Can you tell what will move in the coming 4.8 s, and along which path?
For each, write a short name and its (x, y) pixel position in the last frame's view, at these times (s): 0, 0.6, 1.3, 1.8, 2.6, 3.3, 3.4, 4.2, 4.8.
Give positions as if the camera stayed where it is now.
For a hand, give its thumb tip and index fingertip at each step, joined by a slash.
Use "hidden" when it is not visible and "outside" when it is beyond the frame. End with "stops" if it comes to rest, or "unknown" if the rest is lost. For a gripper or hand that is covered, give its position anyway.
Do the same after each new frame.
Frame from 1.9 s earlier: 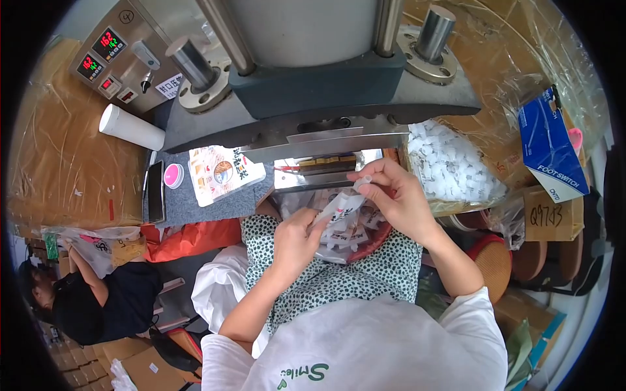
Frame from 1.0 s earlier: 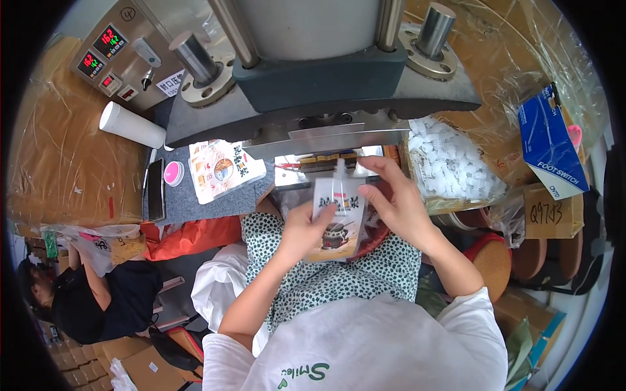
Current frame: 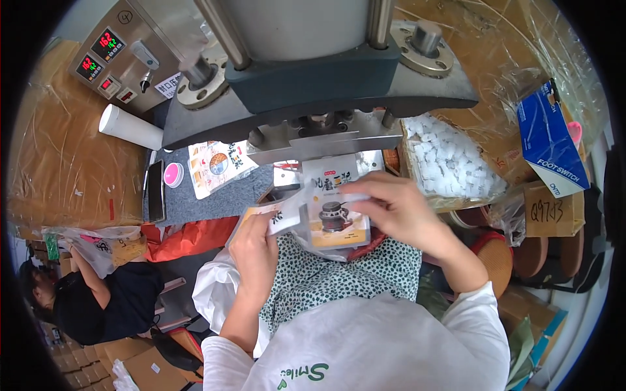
printed soy milk pouch: (271, 218) (330, 212) (332, 198) hidden hidden hidden hidden hidden hidden
printed soy milk pouch: (221, 164) (221, 164) (238, 198) (317, 218) (328, 203) (328, 203) (328, 203) hidden hidden
printed soy milk pouch: hidden hidden hidden hidden hidden (239, 191) (235, 197) (326, 222) (335, 205)
white plastic spout: (342, 197) (329, 159) hidden hidden hidden hidden hidden hidden hidden
white plastic spout: hidden hidden (421, 162) (335, 198) hidden hidden hidden hidden hidden
white plastic spout: hidden hidden hidden hidden hidden (406, 170) (388, 179) (344, 207) hidden
left hand: (264, 229)/(269, 214) (326, 199)/(330, 206) (253, 209)/(249, 196) (308, 226)/(308, 219) (223, 133)/(219, 124) (262, 216)/(252, 193) (251, 218)/(249, 200) (313, 229)/(315, 220) (309, 177)/(307, 179)
right hand: (360, 205)/(354, 187) (366, 195)/(366, 170) (417, 174)/(416, 157) (333, 210)/(327, 186) (419, 168)/(419, 157) (403, 174)/(400, 162) (387, 186)/(385, 171) (342, 213)/(340, 199) (429, 165)/(428, 153)

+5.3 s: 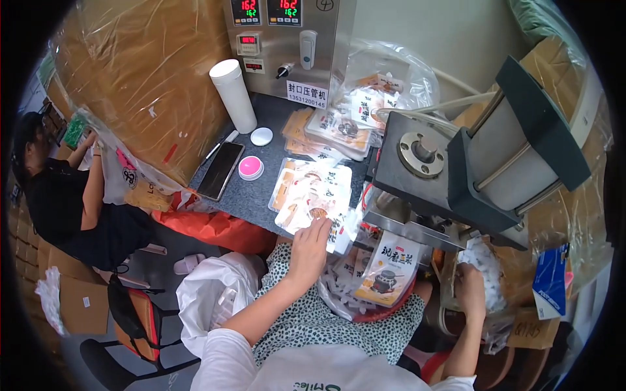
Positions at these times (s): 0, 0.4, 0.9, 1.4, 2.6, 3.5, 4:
printed soy milk pouch: (315, 209) (357, 260) (389, 291) (390, 293) (387, 274) hidden hidden
printed soy milk pouch: (311, 184) (311, 184) (311, 184) (311, 184) (311, 184) (340, 264) (372, 272)
white plastic spout: hidden (417, 275) (408, 286) hidden hidden hidden hidden
white plastic spout: hidden hidden hidden hidden hidden (410, 270) (400, 235)
left hand: (321, 243)/(328, 220) (350, 273)/(363, 261) (358, 285)/(364, 281) (366, 286)/(361, 283) (380, 252)/(376, 256) (346, 275)/(363, 262) (391, 254)/(389, 260)
right hand: (460, 278)/(460, 269) (422, 281)/(420, 274) (410, 288)/(407, 279) (411, 292)/(411, 283) (466, 280)/(473, 270) (406, 279)/(412, 266) (431, 276)/(438, 259)

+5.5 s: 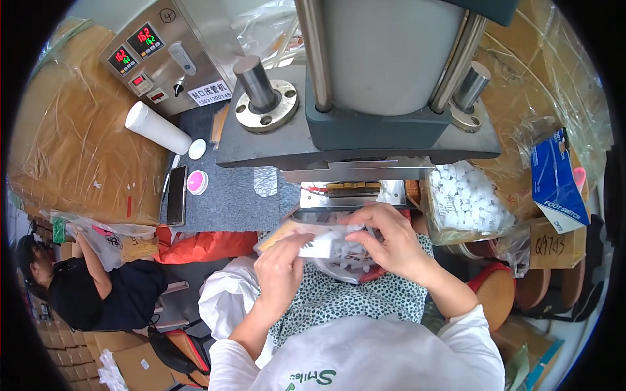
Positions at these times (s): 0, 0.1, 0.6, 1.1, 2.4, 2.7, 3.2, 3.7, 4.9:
printed soy milk pouch: (305, 240) (331, 246) (353, 229) (356, 212) hidden hidden hidden hidden hidden
clear plastic bag of pouches: (347, 259) (347, 259) (347, 259) (344, 254) (340, 250) (350, 246) (336, 242) (335, 245) (359, 238)
left hand: (296, 250)/(305, 236) (313, 253)/(320, 244) (343, 212)/(349, 218) (308, 235)/(296, 232) (220, 260)/(225, 256) (360, 273)/(352, 243) (362, 244)/(353, 221) (349, 226)/(357, 228) (335, 244)/(339, 234)
right hand: (349, 238)/(354, 224) (350, 242)/(352, 222) (392, 252)/(391, 244) (398, 238)/(411, 224) (414, 232)/(414, 227) (365, 270)/(365, 269) (363, 235)/(362, 233) (362, 224)/(362, 220) (386, 213)/(385, 219)

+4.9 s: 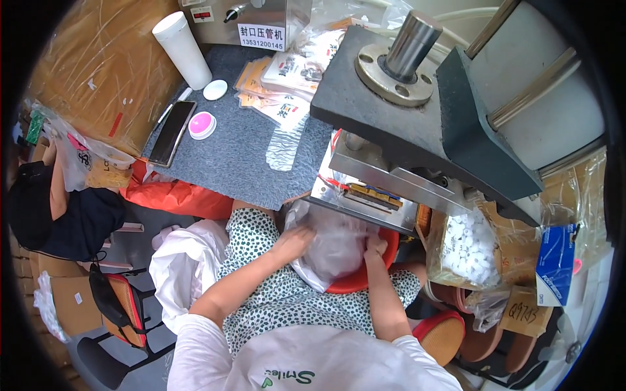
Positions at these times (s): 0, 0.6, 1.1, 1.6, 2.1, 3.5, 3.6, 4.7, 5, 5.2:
clear plastic bag of pouches: (335, 244) (324, 243) (320, 248) (326, 242) (329, 240) outside outside hidden hidden hidden
red plastic basin: (348, 250) (348, 250) (348, 250) (348, 250) (335, 245) (317, 227) (320, 229) (313, 225) (316, 240) (328, 246)
left hand: (308, 244)/(314, 235) (340, 239)/(339, 235) (336, 238)/(339, 231) (327, 255)/(326, 252) (280, 215)/(276, 208) (270, 216)/(272, 199) (266, 214)/(265, 194) (263, 204)/(270, 211) (267, 225)/(274, 225) (278, 233)/(280, 235)
right hand: (361, 227)/(357, 232) (345, 223)/(342, 225) (345, 216)/(335, 225) (352, 223)/(356, 222) (320, 252)/(321, 250) outside outside (473, 382)/(489, 379) (395, 292)/(399, 288) (384, 258)/(395, 253)

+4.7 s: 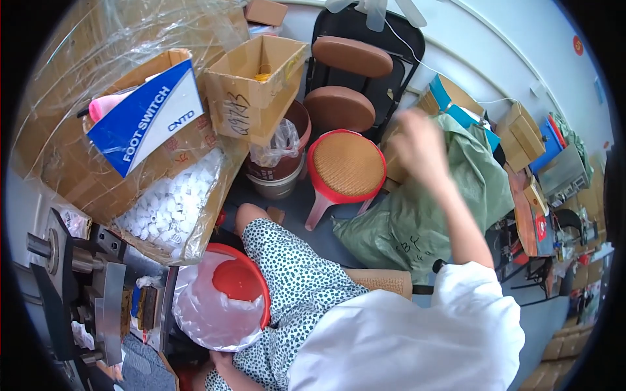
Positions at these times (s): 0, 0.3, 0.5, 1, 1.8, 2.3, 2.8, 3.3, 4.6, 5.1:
red plastic basin: (222, 296) (239, 292) (238, 287) (241, 280) (237, 281) (225, 297) stops
empty clear plastic bag: (207, 306) (207, 306) (207, 306) (207, 306) (207, 306) (220, 342) (223, 331) (223, 334) (225, 341) (219, 339)
left hand: (206, 340)/(212, 333) (227, 335)/(227, 328) (235, 326)/(237, 323) (242, 325)/(244, 323) (240, 328)/(241, 326) (221, 366)/(221, 366) (204, 363)/(201, 364) (211, 354)/(212, 349) (214, 345)/(216, 346) (202, 381)/(202, 377)
right hand: (398, 140)/(400, 115) (268, 240)/(266, 233) (239, 242)/(237, 228) (232, 234)/(234, 228) (229, 236)/(231, 228) (216, 269)/(213, 261) (216, 347)/(221, 345) (211, 330)/(214, 328) (210, 336)/(212, 332) (199, 299)/(206, 300)

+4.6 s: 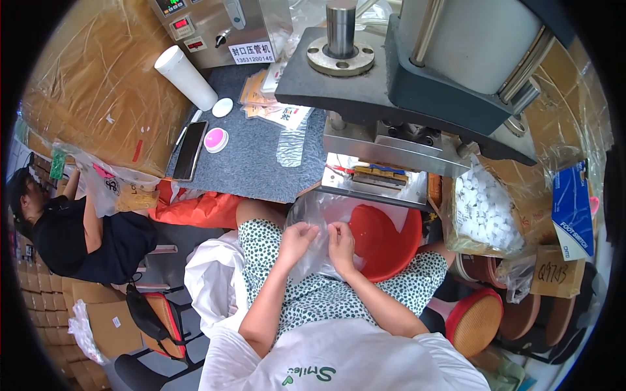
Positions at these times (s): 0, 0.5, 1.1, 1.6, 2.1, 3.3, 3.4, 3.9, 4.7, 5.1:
empty clear plastic bag: (317, 237) (323, 234) (342, 251) (365, 234) (367, 231) (371, 237) (365, 236) (358, 228) stops
bundle of flat pouches: hidden hidden hidden hidden hidden (237, 289) (237, 289) (239, 284) (284, 287) (268, 293)
left hand: (317, 230)/(314, 231) (267, 214)/(272, 215) (295, 264)/(301, 257) (325, 251)/(322, 242) (310, 212)/(312, 214) (333, 186)/(335, 178) (324, 191)/(325, 183) (227, 287)/(229, 287) (282, 279)/(278, 268) (261, 288)/(262, 284)
right hand: (327, 227)/(330, 227) (377, 221)/(375, 228) (367, 297)/(372, 290) (392, 269)/(395, 259) (438, 241)/(449, 229) (427, 204)/(432, 195) (424, 203)/(428, 193) (440, 223)/(441, 215) (447, 241)/(448, 240) (440, 244)/(439, 243)

